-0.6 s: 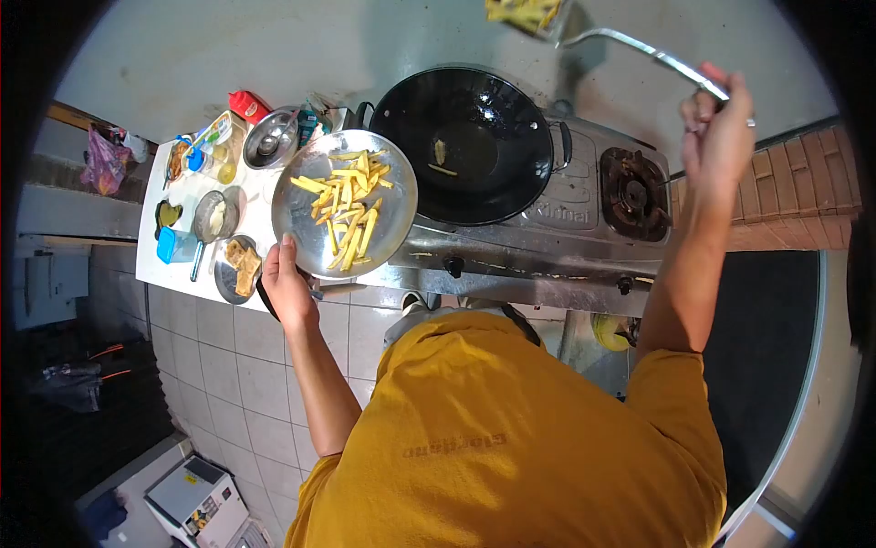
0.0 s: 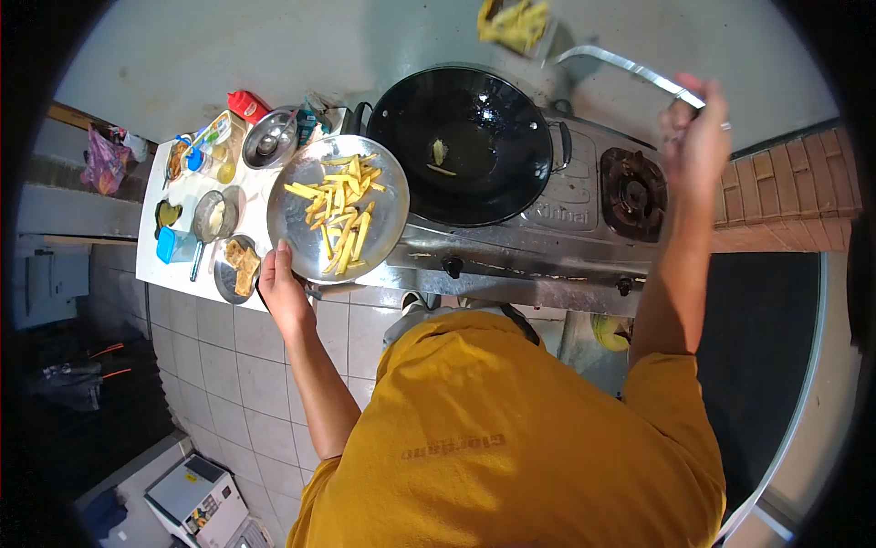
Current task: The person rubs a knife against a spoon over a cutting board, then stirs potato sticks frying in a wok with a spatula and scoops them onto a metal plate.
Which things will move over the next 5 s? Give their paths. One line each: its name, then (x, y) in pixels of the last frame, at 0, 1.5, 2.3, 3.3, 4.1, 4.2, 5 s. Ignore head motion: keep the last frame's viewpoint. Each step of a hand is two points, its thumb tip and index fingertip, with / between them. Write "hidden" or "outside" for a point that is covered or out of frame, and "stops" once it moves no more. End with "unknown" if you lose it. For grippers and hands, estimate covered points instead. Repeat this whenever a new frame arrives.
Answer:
round metal plate: (338, 210) (339, 208) (339, 209) (395, 176) (308, 243) (310, 248) (319, 249)
slotted metal spatula: (602, 53) (635, 44) (563, 136) (484, 139) (489, 117) (483, 115) (468, 126)
pile of fried potato sticks: (341, 207) (342, 207) (341, 207) (398, 178) (311, 239) (311, 243) (321, 246)
small bunch of fried potato sticks: (513, 25) (536, 13) (498, 118) (423, 143) hidden hidden hidden
few fried potato sticks: (439, 160) (439, 160) (439, 160) (439, 160) (439, 160) (439, 160) (435, 181)
left hand: (280, 243)/(294, 248) (278, 242)/(291, 246) (276, 244)/(292, 247) (321, 190)/(336, 209) (259, 282)/(271, 280) (260, 287)/(274, 285) (272, 288)/(284, 286)
right hand: (712, 85)/(674, 76) (763, 111)/(725, 90) (646, 144)/(616, 145) (577, 263)/(560, 229) (504, 83)/(506, 97) (507, 73)/(506, 94) (482, 65)/(489, 91)

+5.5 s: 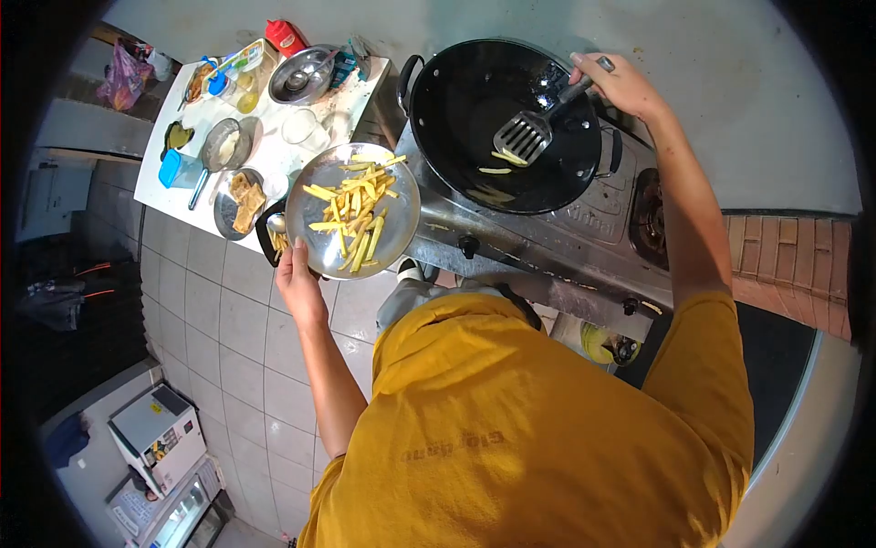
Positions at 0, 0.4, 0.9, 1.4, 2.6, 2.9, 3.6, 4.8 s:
round metal plate: (352, 211) (366, 215) (380, 224) (384, 222) (384, 228) (386, 228) (360, 228) (315, 297)
slotted metal spatula: (553, 111) (530, 104) (514, 112) (516, 114) (524, 138) (520, 139) (531, 121) (508, 217)
pile of fried potato sticks: (356, 210) (369, 212) (382, 220) (388, 219) (388, 225) (390, 224) (363, 224) (319, 293)
few fried potato sticks: (502, 163) (491, 170) (469, 175) (462, 173) (468, 180) (447, 184) hidden hidden
left hand: (295, 241)/(310, 243) (311, 240)/(325, 242) (330, 251)/(343, 262) (337, 251)/(349, 253) (335, 259)/(351, 269) (336, 258)/(351, 271) (313, 269)/(326, 268) (287, 351)/(296, 343)
right hand: (574, 54)/(578, 80) (534, 42)/(548, 68) (534, 42)/(539, 72) (546, 46)/(548, 77) (552, 102)/(557, 118) (567, 83)/(556, 109) (560, 184)/(559, 162) (485, 296)/(512, 265)

